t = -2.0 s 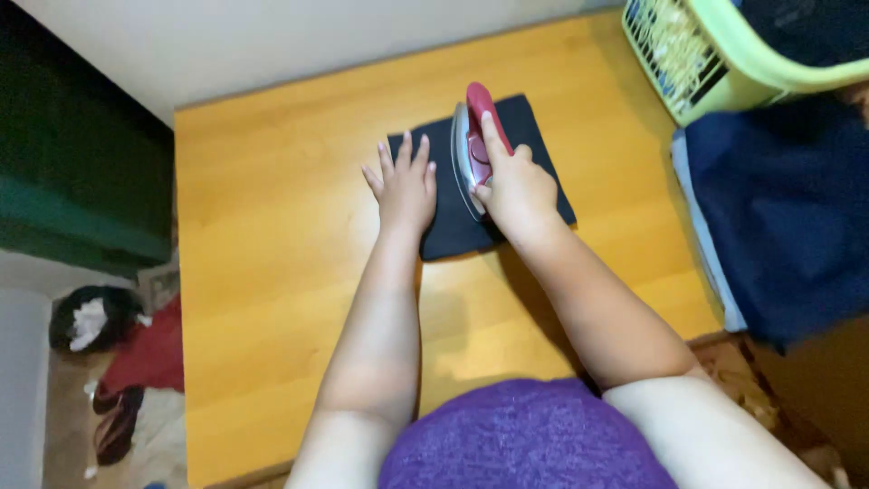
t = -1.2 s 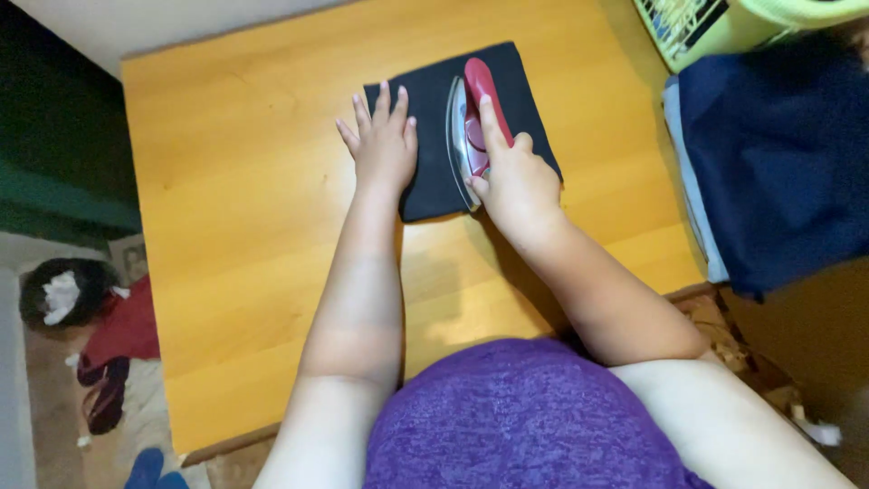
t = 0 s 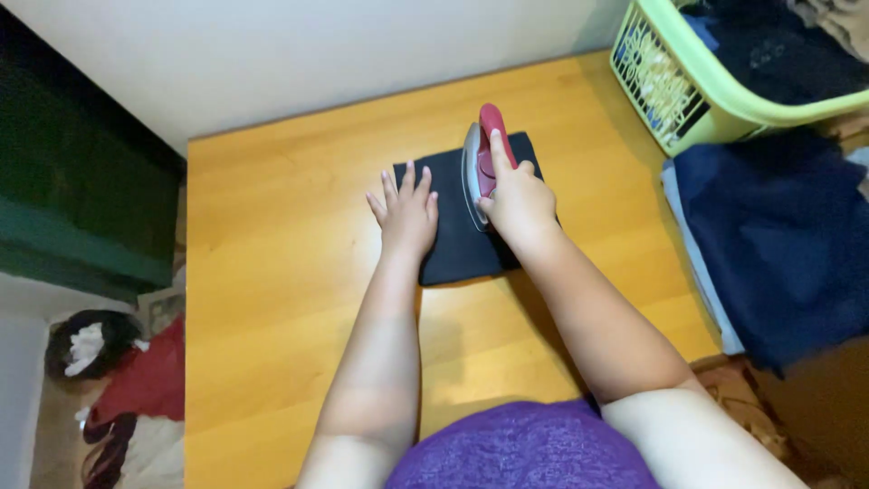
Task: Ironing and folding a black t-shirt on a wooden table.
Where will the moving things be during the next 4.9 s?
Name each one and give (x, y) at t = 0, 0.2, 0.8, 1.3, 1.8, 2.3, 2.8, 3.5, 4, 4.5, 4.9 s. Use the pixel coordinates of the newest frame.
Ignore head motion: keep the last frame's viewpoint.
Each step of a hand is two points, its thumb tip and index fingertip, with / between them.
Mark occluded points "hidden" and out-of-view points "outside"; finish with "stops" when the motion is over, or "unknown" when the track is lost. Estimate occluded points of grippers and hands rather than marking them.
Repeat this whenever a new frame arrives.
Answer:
red clothes iron: (489, 167) (487, 149) (502, 208) (502, 167) (511, 187) (514, 182) (526, 177) (544, 226) (538, 162) (547, 255) (606, 223)
folded black t-shirt: (475, 209) (475, 209) (475, 209) (475, 209) (475, 209) (475, 209) (475, 209) (475, 209) (475, 209) (471, 212) (516, 220)
left hand: (433, 195)/(425, 169) (434, 197)/(424, 170) (447, 199)/(438, 169) (445, 201)/(438, 172) (463, 214)/(444, 173) (461, 213)/(441, 172) (462, 215)/(445, 171) (461, 216)/(442, 172) (461, 214)/(451, 177) (453, 208)/(444, 180) (492, 233)/(481, 198)
right hand: (479, 206)/(498, 127) (475, 190)/(496, 113) (490, 247)/(515, 170) (492, 208)/(516, 131) (499, 227)/(523, 148) (507, 224)/(526, 148) (515, 216)/(541, 136) (531, 268)/(559, 190) (521, 197)/(556, 123) (554, 292)/(573, 213) (600, 262)/(644, 186)

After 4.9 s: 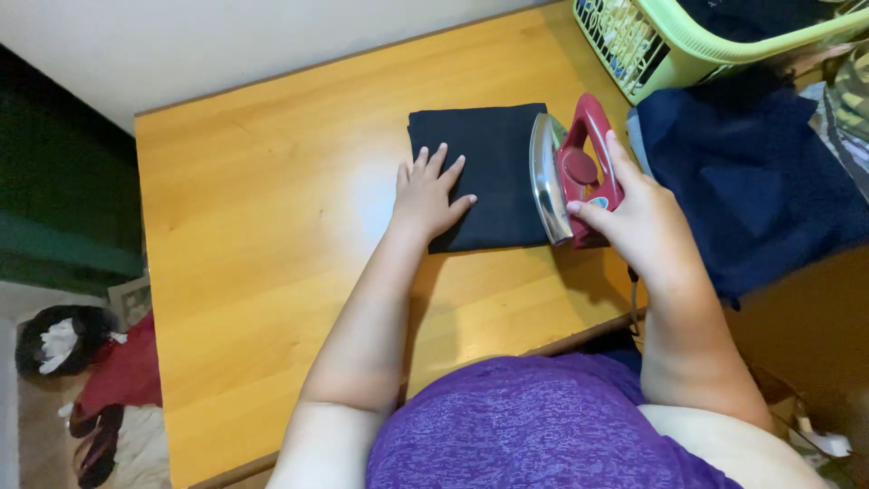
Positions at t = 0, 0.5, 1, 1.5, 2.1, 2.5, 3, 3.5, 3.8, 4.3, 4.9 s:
red clothes iron: (576, 173) (501, 117) (525, 185) (536, 115) (500, 194) (474, 111) (479, 200) (459, 120) (468, 163) (478, 157) (452, 197)
folded black t-shirt: (489, 177) (474, 171) (472, 168) (471, 161) (463, 166) (463, 166) (463, 166) (463, 166) (468, 176) stops
left hand: (467, 192)/(455, 159) (465, 193)/(459, 153) (478, 206)/(453, 149) (474, 214)/(452, 150) (439, 170)/(419, 135) (439, 173)/(421, 135) (436, 172)/(421, 138) (429, 170)/(422, 137) (429, 175)/(424, 141) (411, 164)/(394, 137) (403, 159)/(398, 147)
right hand: (571, 211)/(611, 134) (499, 152)/(518, 75) (516, 228)/(543, 143) (522, 154)/(559, 73) (499, 238)/(517, 161) (471, 153)/(487, 69) (482, 251)/(489, 168) (455, 162)/(469, 79) (467, 212)/(477, 127) (476, 203)/(488, 119) (448, 245)/(460, 163)

